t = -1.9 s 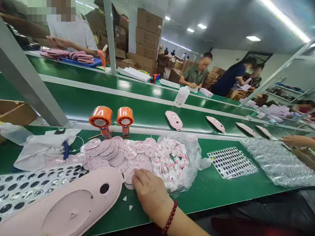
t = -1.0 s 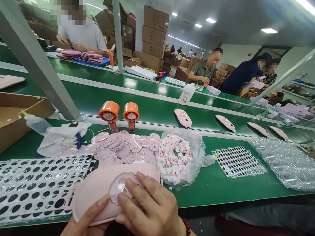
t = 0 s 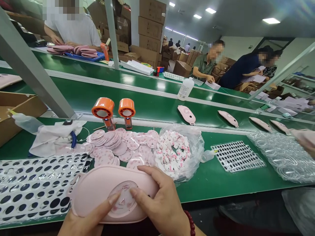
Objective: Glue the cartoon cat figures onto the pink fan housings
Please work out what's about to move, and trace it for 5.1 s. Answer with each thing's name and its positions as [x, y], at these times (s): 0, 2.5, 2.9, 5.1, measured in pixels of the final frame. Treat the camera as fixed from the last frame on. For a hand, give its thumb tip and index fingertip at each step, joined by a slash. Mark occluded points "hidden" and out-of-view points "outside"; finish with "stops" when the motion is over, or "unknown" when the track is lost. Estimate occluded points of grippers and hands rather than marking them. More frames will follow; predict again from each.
pink oval fan housing: [114, 193] [97, 195] [96, 194] hidden
round pink patterned disc: [123, 199] [114, 197] [115, 196] hidden
clear glue bottle with yellow nozzle: [208, 155] [149, 207] [151, 202] [203, 170]
left hand: [119, 194]/[103, 170] [112, 196]/[98, 186] [108, 194]/[95, 178] unknown
right hand: [131, 189]/[136, 170] [147, 213]/[143, 202] [149, 204]/[144, 195] [135, 183]/[130, 190]

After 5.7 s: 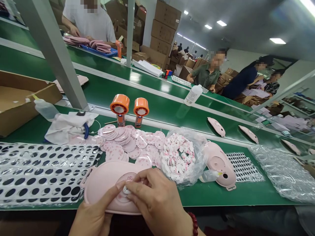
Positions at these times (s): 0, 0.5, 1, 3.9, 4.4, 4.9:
pink oval fan housing: [118, 187] [121, 186] [130, 185] [191, 111] stops
pink oval fan housing: [76, 81] [76, 81] [76, 81] [81, 195] [103, 190] [119, 187]
round pink patterned disc: [126, 186] [126, 187] [133, 186] hidden hidden hidden
round pink patterned disc: hidden hidden hidden [144, 163] [143, 165] [127, 186]
white cartoon cat figure: [127, 189] [125, 188] [133, 187] hidden hidden hidden
left hand: [125, 180]/[118, 175] [122, 183]/[119, 176] [135, 182]/[122, 166] unknown
right hand: [130, 187]/[126, 186] [126, 198]/[124, 186] [138, 180]/[140, 165] [134, 175]/[127, 171] [144, 170]/[140, 170] [122, 217]/[126, 191]

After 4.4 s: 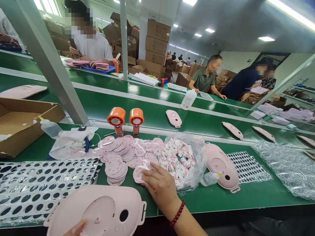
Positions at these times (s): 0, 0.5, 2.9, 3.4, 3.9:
pink oval fan housing: [102, 201] [118, 197] [116, 197] [121, 195] [127, 193]
round pink patterned disc: [142, 174] [126, 195] [132, 198] [134, 197] [135, 195]
clear glue bottle with yellow nozzle: [210, 178] [210, 178] [164, 209] [165, 205] [171, 203]
right hand: [144, 178]/[140, 179] [119, 226]/[124, 200] [160, 211]/[158, 199] [161, 204]/[160, 196] [164, 203]/[164, 195]

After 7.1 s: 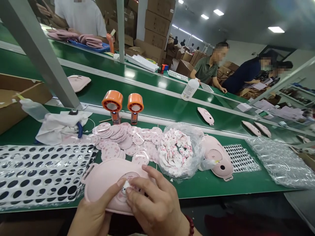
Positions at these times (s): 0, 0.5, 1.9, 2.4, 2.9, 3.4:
pink oval fan housing: [118, 186] [125, 185] [118, 180] [120, 177] [119, 178] [119, 180]
round pink patterned disc: [127, 187] [131, 188] [132, 184] [130, 181] [128, 182] [126, 181]
white cartoon cat figure: [125, 187] [131, 186] [128, 187] [127, 181] stops
left hand: [125, 179]/[116, 169] [132, 190]/[116, 163] [126, 186]/[120, 168] [128, 186]/[116, 163] [132, 179]/[119, 162] unknown
right hand: [131, 197]/[119, 196] [136, 180]/[139, 164] [126, 180]/[135, 167] [130, 179]/[134, 158] [133, 167]/[132, 164] [134, 171]/[133, 157]

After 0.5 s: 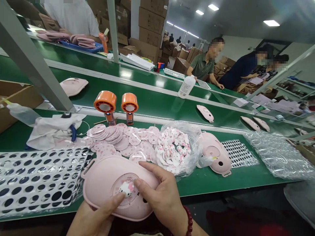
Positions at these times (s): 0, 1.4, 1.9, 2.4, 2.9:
pink oval fan housing: [121, 187] [114, 183] [115, 180] [114, 181] [114, 183]
round pink patterned disc: [127, 190] [128, 186] [125, 183] [124, 184] [120, 184]
white cartoon cat figure: [127, 188] [124, 189] [123, 183] [123, 183] [120, 183]
left hand: [127, 193]/[112, 165] [121, 189]/[117, 171] [124, 188]/[112, 166] [127, 181]/[115, 164] unknown
right hand: [132, 182]/[135, 166] [120, 182]/[131, 168] [124, 182]/[129, 160] [128, 169]/[128, 165] [129, 173]/[128, 159]

